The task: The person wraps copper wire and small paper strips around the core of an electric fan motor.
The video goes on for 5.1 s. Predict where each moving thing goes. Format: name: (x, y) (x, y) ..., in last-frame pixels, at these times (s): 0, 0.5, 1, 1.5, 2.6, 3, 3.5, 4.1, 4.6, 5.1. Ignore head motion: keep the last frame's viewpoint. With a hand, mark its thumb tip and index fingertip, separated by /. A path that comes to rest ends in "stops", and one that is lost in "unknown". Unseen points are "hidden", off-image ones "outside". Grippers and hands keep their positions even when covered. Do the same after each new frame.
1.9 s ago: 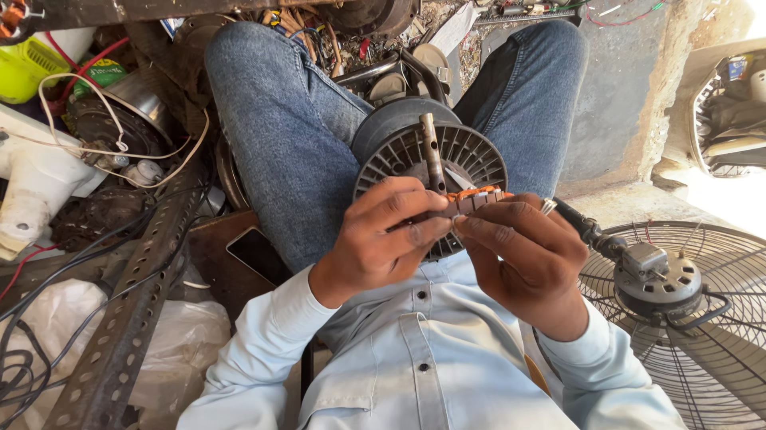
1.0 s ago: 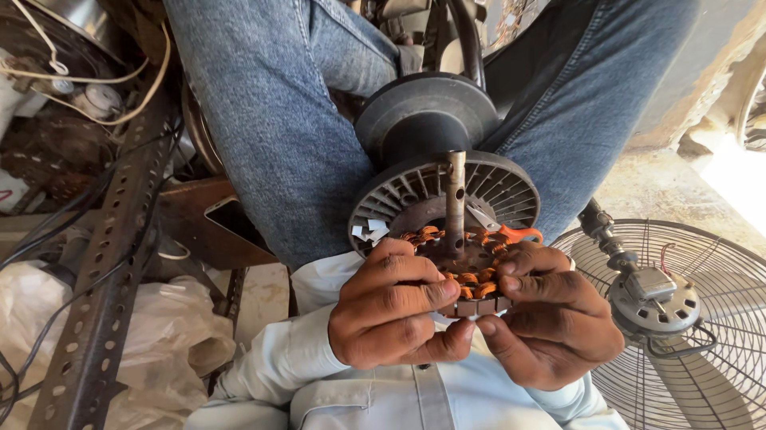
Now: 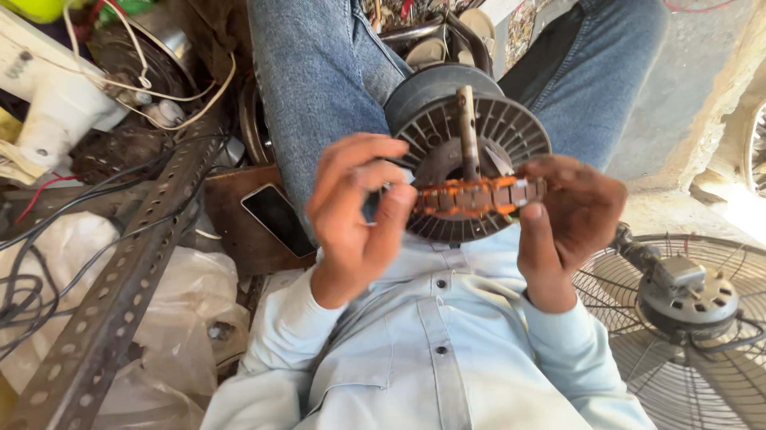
copper-wound fan stator with shaft: (474, 196) (489, 215) (489, 215) (479, 200) (475, 191) (473, 194) (470, 194) (466, 187) stops
small white paper strip: hidden (410, 208) (437, 258) (507, 234) (490, 210) (489, 210) (487, 211) (483, 211) (481, 214) (480, 197)
left hand: (403, 182)/(398, 177) (412, 220)/(409, 210) (434, 253)/(432, 244) (469, 244)/(472, 227) (480, 226)/(484, 211) (480, 228)/(486, 211) (478, 230)/(485, 214) (482, 226)/(439, 224) (481, 220)/(431, 231) (479, 215)/(436, 228)
right hand: (533, 203)/(564, 179) (558, 242)/(582, 227) (438, 266)/(443, 250) (510, 231)/(517, 238) (494, 214)/(500, 212) (496, 216)/(497, 209) (492, 215)/(496, 210) (495, 214)/(515, 211) (492, 217)/(525, 221) (492, 209)/(525, 211)

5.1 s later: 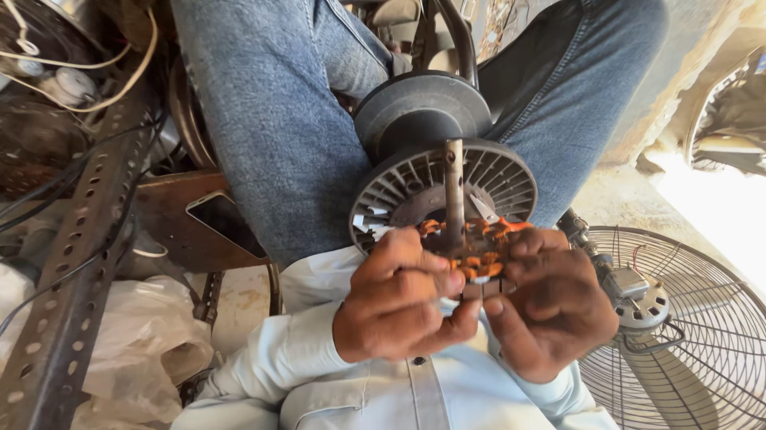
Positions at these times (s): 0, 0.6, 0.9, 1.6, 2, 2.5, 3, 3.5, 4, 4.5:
copper-wound fan stator with shaft: (461, 254) (469, 268) (469, 268) (469, 268) (460, 267) (457, 262) (458, 261) (461, 264) (461, 261) (454, 264)
small white paper strip: hidden (389, 257) (390, 253) (422, 349) (495, 340) (494, 302) (480, 304) (480, 305) (474, 300) (471, 304)
left hand: (476, 303)/(427, 316) (386, 262)/(380, 255) (392, 267)/(393, 256) (422, 350)/(413, 331) (429, 322)/(408, 306) (444, 298)/(454, 301) (448, 293)/(462, 302) (461, 309)/(472, 301) (463, 311)/(466, 293) (465, 319)/(406, 315)
right hand: (493, 302)/(528, 304) (514, 341)/(528, 338) (469, 337)/(481, 339) (419, 354)/(427, 344) (501, 328)/(507, 346) (502, 293)/(509, 310) (488, 300)/(494, 309) (485, 306)/(492, 313) (482, 299)/(479, 306) (484, 308)/(505, 284)

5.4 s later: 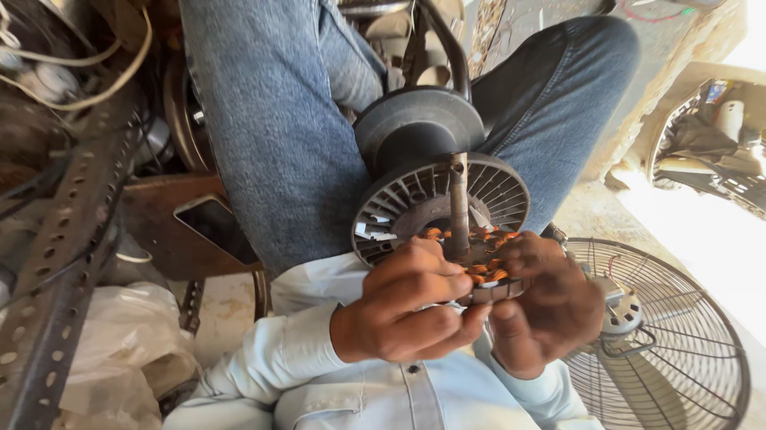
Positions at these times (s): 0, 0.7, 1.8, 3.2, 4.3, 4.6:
small white paper strip: hidden hidden (418, 312) (504, 313) (500, 316) (510, 321)
left hand: (491, 308)/(448, 315) (389, 274)/(386, 262) (410, 312)/(402, 306) (465, 310)/(481, 317) (472, 323)/(490, 318) (472, 325)/(489, 320)
right hand: (506, 305)/(544, 292) (551, 310)/(567, 302) (424, 306)/(432, 304) (508, 308)/(519, 325) (509, 309)/(519, 322) (531, 311)/(530, 327)

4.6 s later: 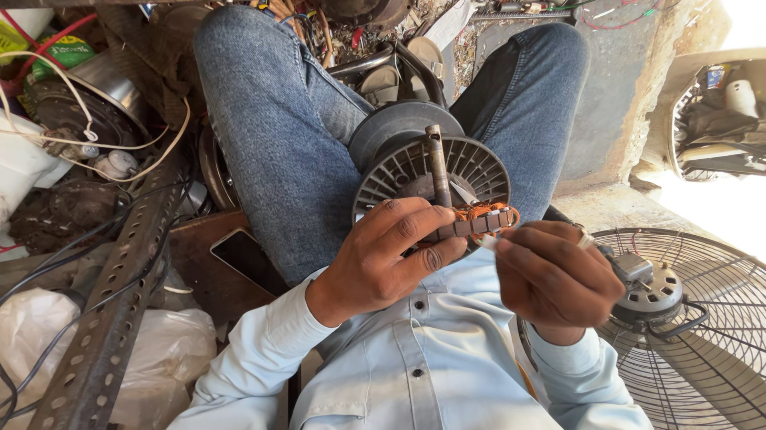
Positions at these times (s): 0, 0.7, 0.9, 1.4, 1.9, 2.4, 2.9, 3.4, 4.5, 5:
small white paper strip: (488, 241) (472, 237) (470, 237) (470, 240) (460, 236) (459, 218) hidden hidden hidden hidden
small white paper strip: hidden hidden hidden hidden hidden hidden hidden (416, 275) (481, 233) (470, 239)
left hand: (456, 254)/(465, 240) (456, 252)/(465, 239) (460, 252)/(463, 237) (452, 251)/(456, 220) (457, 239)/(424, 210) (463, 227)/(424, 229) (389, 257)/(377, 251) (402, 271)/(403, 260) (432, 240)/(450, 236) (443, 242)/(456, 234)
right hand: (506, 229)/(506, 239) (477, 237)/(484, 237) (476, 235)/(483, 236) (469, 247)/(488, 227) (472, 242)/(490, 241) (476, 237)/(507, 241) (543, 256)/(559, 246) (429, 306)/(436, 289) (487, 232)/(493, 236) (482, 241)/(481, 239)

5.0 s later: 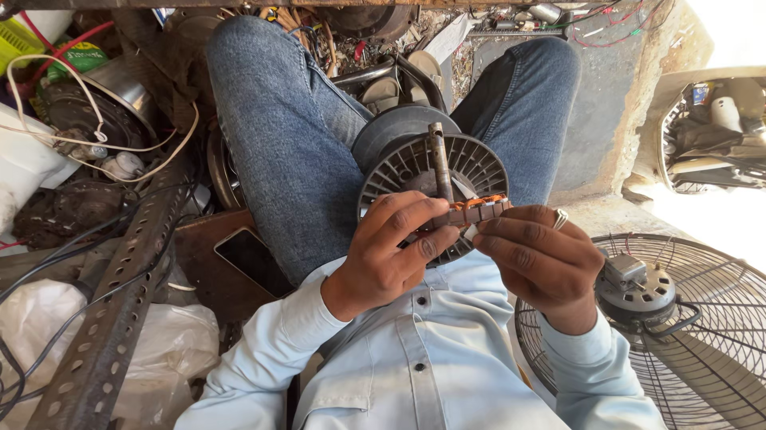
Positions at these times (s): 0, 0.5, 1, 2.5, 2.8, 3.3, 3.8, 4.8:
small white paper strip: hidden hidden hidden hidden hidden (392, 245) (430, 282) (464, 245)
left hand: (444, 235)/(457, 227) (450, 238)/(460, 222) (452, 243)/(445, 208) (420, 246)/(403, 234) (379, 243)/(371, 236) (391, 245)/(386, 239) (431, 281)/(426, 275) (412, 253)/(398, 243)
right hand: (482, 234)/(481, 231) (474, 227)/(475, 226) (466, 252)/(484, 225) (496, 251)/(512, 216) (496, 269)/(508, 264) (471, 280)/(480, 279) (431, 290)/(435, 283) (474, 245)/(471, 248)

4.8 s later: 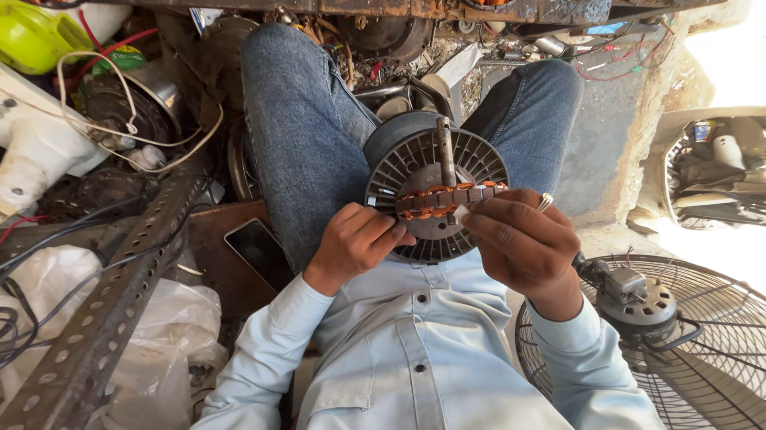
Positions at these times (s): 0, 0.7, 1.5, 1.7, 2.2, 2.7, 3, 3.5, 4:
small white paper strip: (461, 214) (474, 213) (467, 209) (465, 208) (463, 205) (455, 196) (453, 184) hidden hidden
left hand: (412, 236)/(399, 225) (453, 216)/(460, 209) (451, 223)/(462, 210) (448, 221)/(464, 210) (449, 214)/(448, 178) (455, 198)/(415, 217) (458, 195)/(415, 216) (400, 206)/(385, 204) (399, 247)/(393, 239)
right hand: (471, 216)/(467, 214) (476, 209)/(484, 210) (470, 211)/(476, 204) (473, 213)/(474, 205) (460, 223)/(473, 194) (462, 197)/(489, 186) (464, 197)/(491, 195) (493, 219)/(511, 190) (432, 266)/(435, 256)

